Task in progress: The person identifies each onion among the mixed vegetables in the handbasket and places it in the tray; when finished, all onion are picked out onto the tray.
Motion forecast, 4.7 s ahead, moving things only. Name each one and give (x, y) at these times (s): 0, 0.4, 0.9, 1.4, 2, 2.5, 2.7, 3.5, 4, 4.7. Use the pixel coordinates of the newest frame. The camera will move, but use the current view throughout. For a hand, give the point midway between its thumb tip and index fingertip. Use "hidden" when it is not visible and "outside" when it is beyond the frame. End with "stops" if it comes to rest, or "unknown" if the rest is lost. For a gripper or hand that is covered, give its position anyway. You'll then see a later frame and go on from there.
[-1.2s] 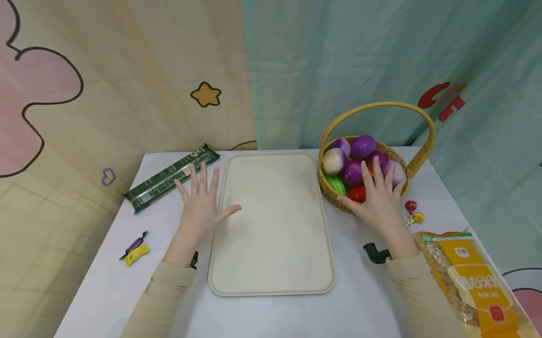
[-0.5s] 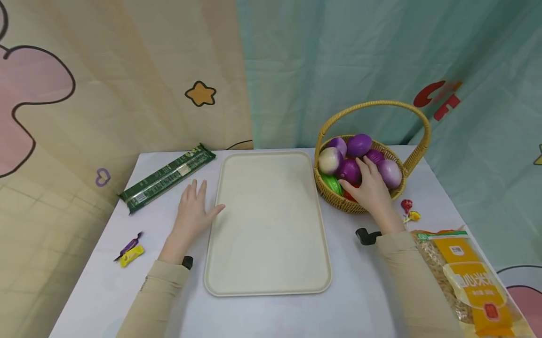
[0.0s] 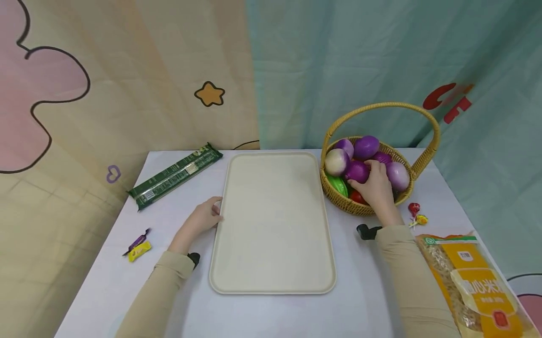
magenta onion: (357, 172) (361, 170) (274, 177) (252, 180) stops
purple and white onion: (336, 161) (336, 161) (336, 161) (336, 161) (336, 161) (356, 174) (356, 174) (355, 170) (294, 176) (281, 178)
right hand: (359, 172) (361, 168) (276, 174) (256, 178) (303, 173) (360, 166) (359, 168) (357, 165) (296, 172) (286, 174)

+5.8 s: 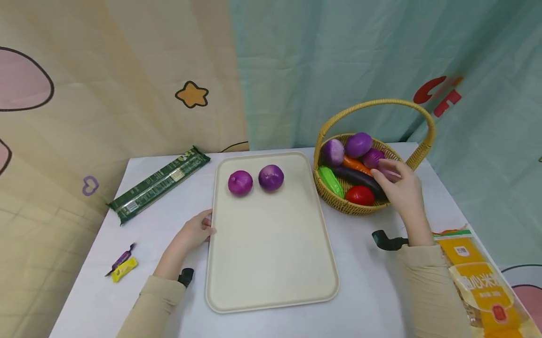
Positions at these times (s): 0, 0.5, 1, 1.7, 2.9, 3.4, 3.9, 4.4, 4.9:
pale lilac onion: (389, 172) (388, 172) (386, 171) (321, 181) (244, 212) stops
right hand: (375, 165) (389, 167) (386, 167) (324, 175) (253, 205) (308, 169) (336, 153) (336, 154) (342, 156)

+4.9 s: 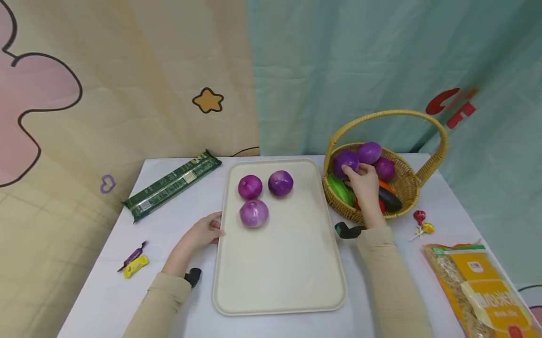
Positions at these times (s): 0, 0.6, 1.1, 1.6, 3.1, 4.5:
dark violet onion with a white patch: (346, 163) (312, 197) (288, 208) (283, 209) stops
large purple onion: (369, 153) (369, 153) (369, 153) (369, 153) (368, 154) (283, 226)
right hand: (352, 163) (320, 196) (293, 207) (292, 209) (370, 148) (285, 225)

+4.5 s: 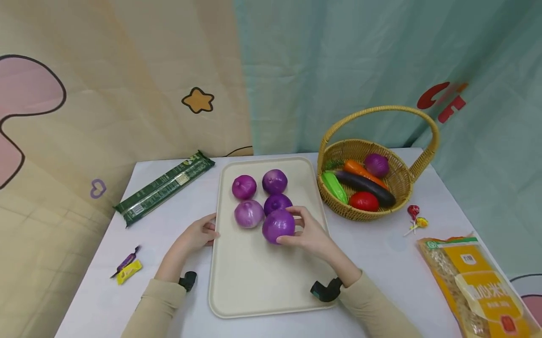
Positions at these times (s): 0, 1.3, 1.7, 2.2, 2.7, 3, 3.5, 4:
large purple onion: (279, 226) (253, 251) stops
reddish purple onion: (377, 165) (377, 165) (377, 165) (377, 165) (375, 165) (374, 163) (372, 163) (357, 164)
right hand: (280, 225) (279, 226) (347, 160) (382, 140) (380, 156) (377, 159) (377, 157) (364, 157)

